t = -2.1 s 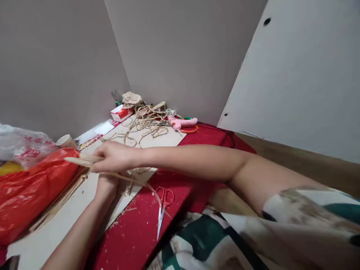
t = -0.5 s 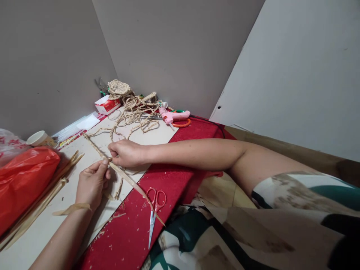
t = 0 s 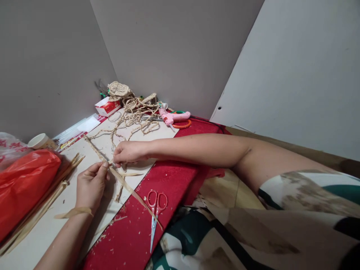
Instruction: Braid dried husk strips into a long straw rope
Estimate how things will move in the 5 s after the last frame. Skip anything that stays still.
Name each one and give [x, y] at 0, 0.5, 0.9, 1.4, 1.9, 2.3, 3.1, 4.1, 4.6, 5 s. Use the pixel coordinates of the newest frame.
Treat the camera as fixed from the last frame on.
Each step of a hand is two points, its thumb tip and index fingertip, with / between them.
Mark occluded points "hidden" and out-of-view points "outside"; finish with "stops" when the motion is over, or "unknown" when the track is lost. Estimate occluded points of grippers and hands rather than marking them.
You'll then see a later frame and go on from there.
dried husk strip: [134, 193] [133, 187] [136, 188] [121, 202] [122, 203] [113, 214] hidden hidden hidden hidden
left hand: [109, 163]/[110, 169] [110, 163]/[113, 169] [109, 165]/[105, 173] [105, 164]/[105, 165] stops
right hand: [116, 163]/[119, 168] [114, 163]/[114, 169] [108, 172]/[110, 172] [99, 153]/[111, 159] [99, 167]/[112, 172] [101, 162]/[105, 174] [106, 168]/[115, 167] [116, 170]/[119, 175] [114, 169]/[120, 176] [114, 178]/[117, 181]

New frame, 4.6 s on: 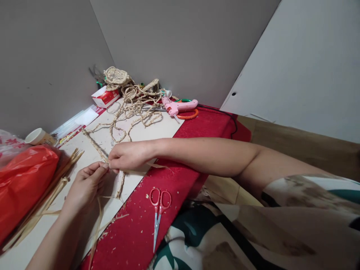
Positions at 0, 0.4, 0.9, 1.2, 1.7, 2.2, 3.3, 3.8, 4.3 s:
braided straw rope: [98, 149] [98, 149] [96, 148] [99, 148] [99, 151] [98, 149] [97, 153] [100, 160] [102, 167]
left hand: [113, 166]/[110, 173] [110, 164]/[104, 176] [110, 164]/[107, 171] [114, 165]/[114, 168] [112, 173]/[109, 181] [111, 177]/[107, 182] [112, 164]/[110, 168] unknown
right hand: [113, 167]/[119, 174] [114, 177]/[117, 178] [100, 152]/[116, 157] [105, 170]/[121, 168] [109, 171]/[114, 173] [107, 170]/[108, 174] [122, 163]/[126, 166] unknown

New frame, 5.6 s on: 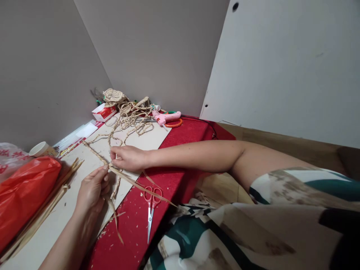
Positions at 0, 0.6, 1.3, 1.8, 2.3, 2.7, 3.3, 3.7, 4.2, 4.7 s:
dried husk strip: [138, 185] [132, 192] [137, 187] [121, 200] [126, 203] [119, 211] [113, 221] hidden hidden hidden
left hand: [110, 167]/[106, 175] [113, 167]/[110, 170] [112, 167]/[111, 171] [106, 167]/[105, 164] [111, 167]/[105, 169] [111, 169]/[107, 166] [119, 181]/[114, 181] [105, 170]/[104, 174] [115, 171]/[113, 177] [113, 169]/[111, 179]
right hand: [113, 162]/[113, 161] [113, 164]/[116, 165] [115, 171]/[117, 176] [99, 152]/[112, 160] [100, 171]/[113, 173] [108, 169]/[112, 171] [108, 173]/[117, 169] [110, 171]/[112, 172] [115, 172]/[118, 174] [117, 169]/[117, 174]

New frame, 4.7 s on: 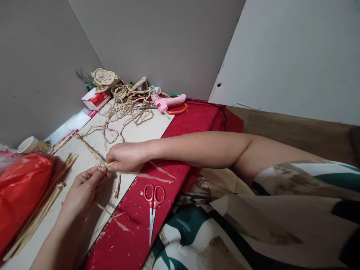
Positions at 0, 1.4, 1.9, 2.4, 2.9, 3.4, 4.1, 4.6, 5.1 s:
left hand: [108, 167]/[107, 177] [111, 170]/[112, 172] [112, 184]/[108, 186] [101, 174]/[99, 170] [110, 171]/[109, 179] [110, 169]/[109, 179] [112, 170]/[113, 173] [113, 180]/[111, 183] unknown
right hand: [112, 167]/[113, 172] [104, 172]/[118, 172] [105, 173]/[111, 175] [104, 173]/[105, 177] [116, 170]/[119, 175] [114, 171]/[119, 177] [104, 169]/[114, 174] [109, 171]/[116, 175] [105, 175]/[108, 179]

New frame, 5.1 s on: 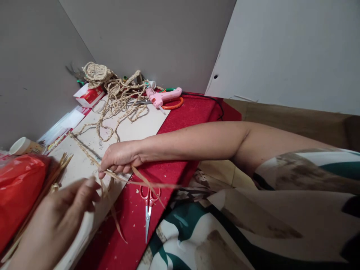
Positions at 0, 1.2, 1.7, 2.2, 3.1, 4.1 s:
right hand: [99, 175]/[102, 179] [107, 176]/[112, 180] [90, 160]/[108, 165] [102, 175]/[113, 170] [102, 179]/[106, 181] [111, 169]/[115, 172]

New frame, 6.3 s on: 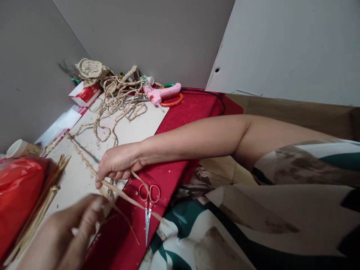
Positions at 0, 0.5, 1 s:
braided straw rope: [85, 159] [79, 156] [73, 157]
right hand: [96, 185]/[101, 186] [92, 177]/[94, 182] [91, 179]/[98, 180]

